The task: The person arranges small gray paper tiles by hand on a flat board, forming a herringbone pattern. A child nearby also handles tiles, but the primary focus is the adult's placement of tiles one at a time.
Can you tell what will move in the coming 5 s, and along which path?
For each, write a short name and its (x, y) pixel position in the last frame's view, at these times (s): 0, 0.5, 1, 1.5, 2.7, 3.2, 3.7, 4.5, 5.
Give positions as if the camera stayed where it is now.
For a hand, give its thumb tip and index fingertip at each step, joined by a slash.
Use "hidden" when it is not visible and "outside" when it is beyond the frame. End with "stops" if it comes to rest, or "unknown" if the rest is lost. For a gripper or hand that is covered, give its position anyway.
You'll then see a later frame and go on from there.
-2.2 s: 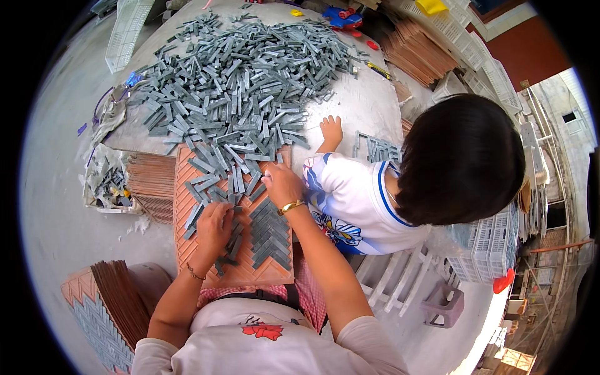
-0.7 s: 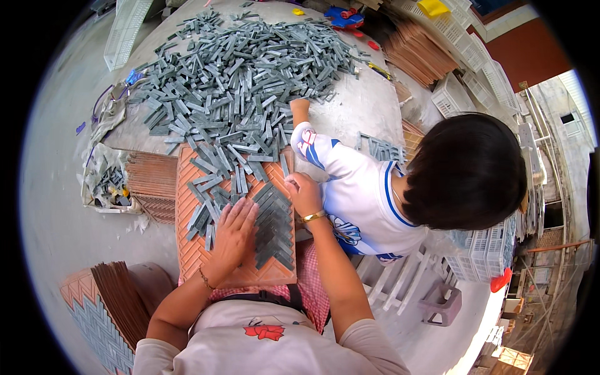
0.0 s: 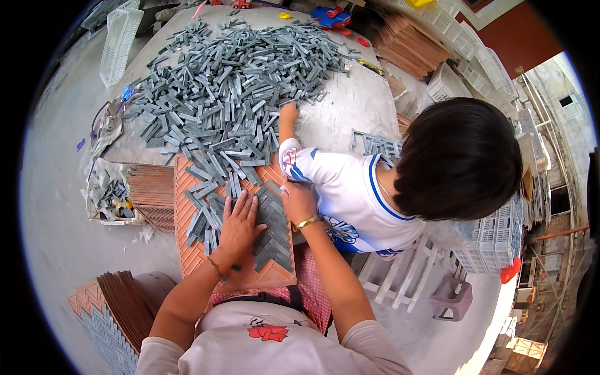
gray rectangular tile: hidden hidden hidden hidden (267, 181) (267, 187) (255, 192) (261, 191) hidden
left hand: (264, 227)/(255, 197) (265, 227)/(256, 197) (267, 224)/(258, 195) (254, 187)/(260, 178) (212, 231)/(213, 226) (199, 240)/(200, 237) (203, 244)/(204, 240) stops
right hand: (282, 193)/(283, 186) (281, 194)/(280, 190) (261, 182)/(262, 171) (288, 194)/(288, 184) (262, 179)/(264, 171) (258, 192)/(263, 181) (252, 195)/(257, 189) (265, 183)/(267, 180) (276, 162)/(283, 157)

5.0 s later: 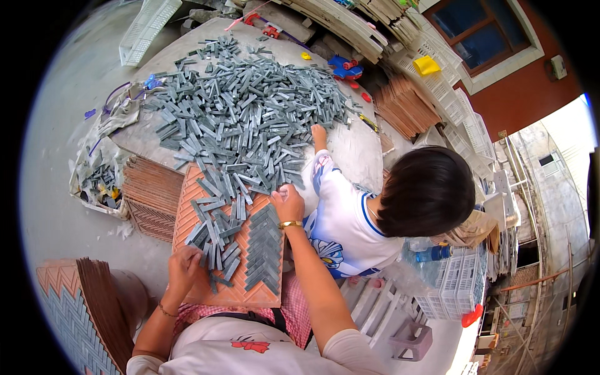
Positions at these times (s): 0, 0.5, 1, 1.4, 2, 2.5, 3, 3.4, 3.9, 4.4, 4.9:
gray rectangular tile: hidden hidden hidden hidden (282, 158) (259, 206) (255, 210) (257, 208) (257, 208) hidden hidden
gray rectangular tile: hidden hidden hidden hidden hidden (251, 192) (251, 192) (251, 192) (267, 192) (270, 190) (267, 198)
left hand: (197, 256)/(198, 255) (190, 256)/(191, 253) (196, 255)/(198, 253) (183, 259)/(184, 257) (184, 258)/(186, 256) (188, 258)/(190, 255) (189, 257)/(191, 255) (188, 257)/(190, 255) (187, 257)/(188, 255) (188, 257)/(190, 256) (190, 257)/(192, 257)
right hand: (274, 193)/(281, 190) (283, 214)/(283, 211) (269, 201)/(274, 191) (259, 193)/(256, 165) (272, 160)/(280, 156) (261, 209)/(257, 204) (260, 206)/(255, 202) (261, 192)/(262, 186) (269, 183)/(272, 182) (264, 193)/(269, 192) (264, 198)/(268, 196)

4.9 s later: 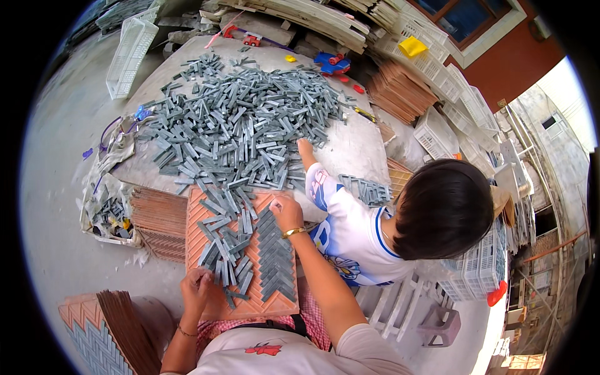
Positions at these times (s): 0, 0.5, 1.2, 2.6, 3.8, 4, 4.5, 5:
gray rectangular tile: hidden hidden hidden hidden (293, 268) (284, 278) (248, 291) (248, 295)
left hand: (206, 275)/(207, 275) (207, 277)/(208, 276) (211, 276)/(211, 275) (247, 302)/(246, 278) (243, 287)/(247, 274) (238, 289)/(240, 278) (219, 290)/(219, 282) (221, 299)/(222, 294)
right hand: (270, 208)/(274, 204) (258, 222)/(260, 218) (268, 228)/(278, 206) (234, 245)/(230, 232) (286, 267)/(286, 263) (276, 276)/(276, 271) (259, 296)/(259, 290) (250, 301)/(247, 288)

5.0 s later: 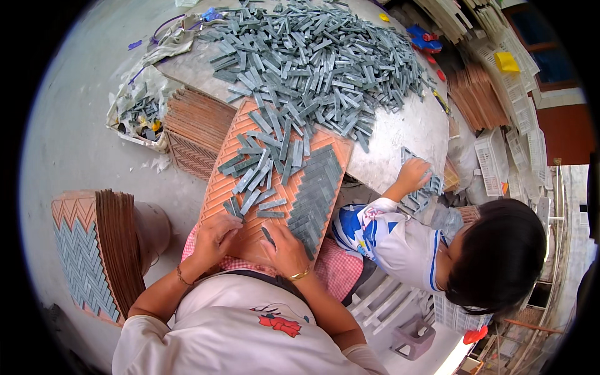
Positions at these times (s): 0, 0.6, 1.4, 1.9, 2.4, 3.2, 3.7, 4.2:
gray rectangular tile: (270, 215) (268, 215) (270, 225) (271, 222) (272, 231) (272, 231) (272, 231) hidden
gray rectangular tile: (236, 210) (237, 209) (240, 218) (240, 219) (253, 234) (255, 230) (255, 230) hidden
gray rectangular tile: (229, 209) (229, 209) (229, 201) (236, 214) (243, 227) (238, 223) (253, 224) (262, 219)
left hand: (235, 231)/(239, 226) (235, 228)/(238, 219) (230, 220)/(239, 207) (226, 222)/(229, 214) (243, 244)/(243, 232) (231, 230)/(232, 218) (243, 234)/(244, 225) (251, 229)/(251, 222)
right hand: (264, 243)/(268, 228) (278, 225)/(280, 213) (272, 231)/(269, 216) (274, 226)/(272, 214) (281, 220)/(281, 213) (284, 218)/(285, 211) (282, 218)/(282, 211) (278, 209)/(277, 197)

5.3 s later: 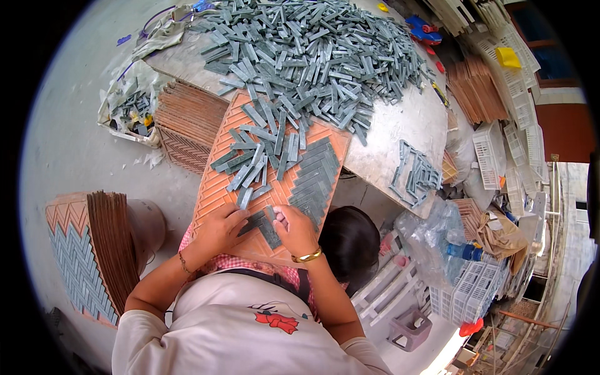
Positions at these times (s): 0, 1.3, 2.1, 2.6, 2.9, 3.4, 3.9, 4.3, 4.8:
gray rectangular tile: (246, 198) (231, 215) (251, 211) (254, 213) (254, 211) hidden hidden hidden hidden
gray rectangular tile: (261, 192) (256, 197) (268, 202) (272, 207) hidden hidden hidden hidden hidden
gray rectangular tile: hidden hidden hidden hidden hidden (265, 174) (273, 194) stops
left hand: (244, 225)/(250, 212) (228, 224)/(226, 213) (245, 217)/(245, 209) (245, 223)/(245, 216) (245, 223)/(245, 216) (251, 217)/(245, 207) (245, 212)/(241, 200) (253, 224)/(265, 204) (252, 226)/(256, 206)
right hand: (277, 222)/(277, 208) (270, 196)/(264, 190) (273, 209)/(271, 196) (274, 216)/(270, 201) (263, 211)/(263, 199) (261, 185)/(270, 169) (276, 208)/(279, 195) (272, 198)/(272, 183) (278, 197)/(275, 186)

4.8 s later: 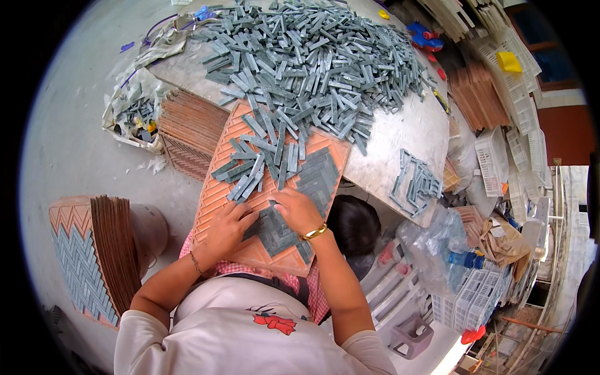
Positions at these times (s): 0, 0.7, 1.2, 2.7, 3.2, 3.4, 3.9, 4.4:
gray rectangular tile: hidden hidden hidden (268, 183) (265, 206) (263, 205) hidden hidden
gray rectangular tile: hidden hidden hidden hidden (241, 199) (241, 199) (227, 209) (256, 201)
left hand: (252, 234)/(256, 215) (235, 220)/(232, 216) (238, 213)/(233, 205) (239, 218)/(234, 205) (233, 209)/(228, 199) (236, 219)/(239, 209) (221, 220)/(219, 209) (248, 213)/(246, 204)
right hand: (278, 206)/(275, 195) (260, 216)/(262, 210) (259, 194)/(259, 191) (264, 189)/(272, 173) (277, 202)/(274, 196) (275, 199)/(272, 195) (260, 206)/(263, 203) (283, 214)/(283, 205)

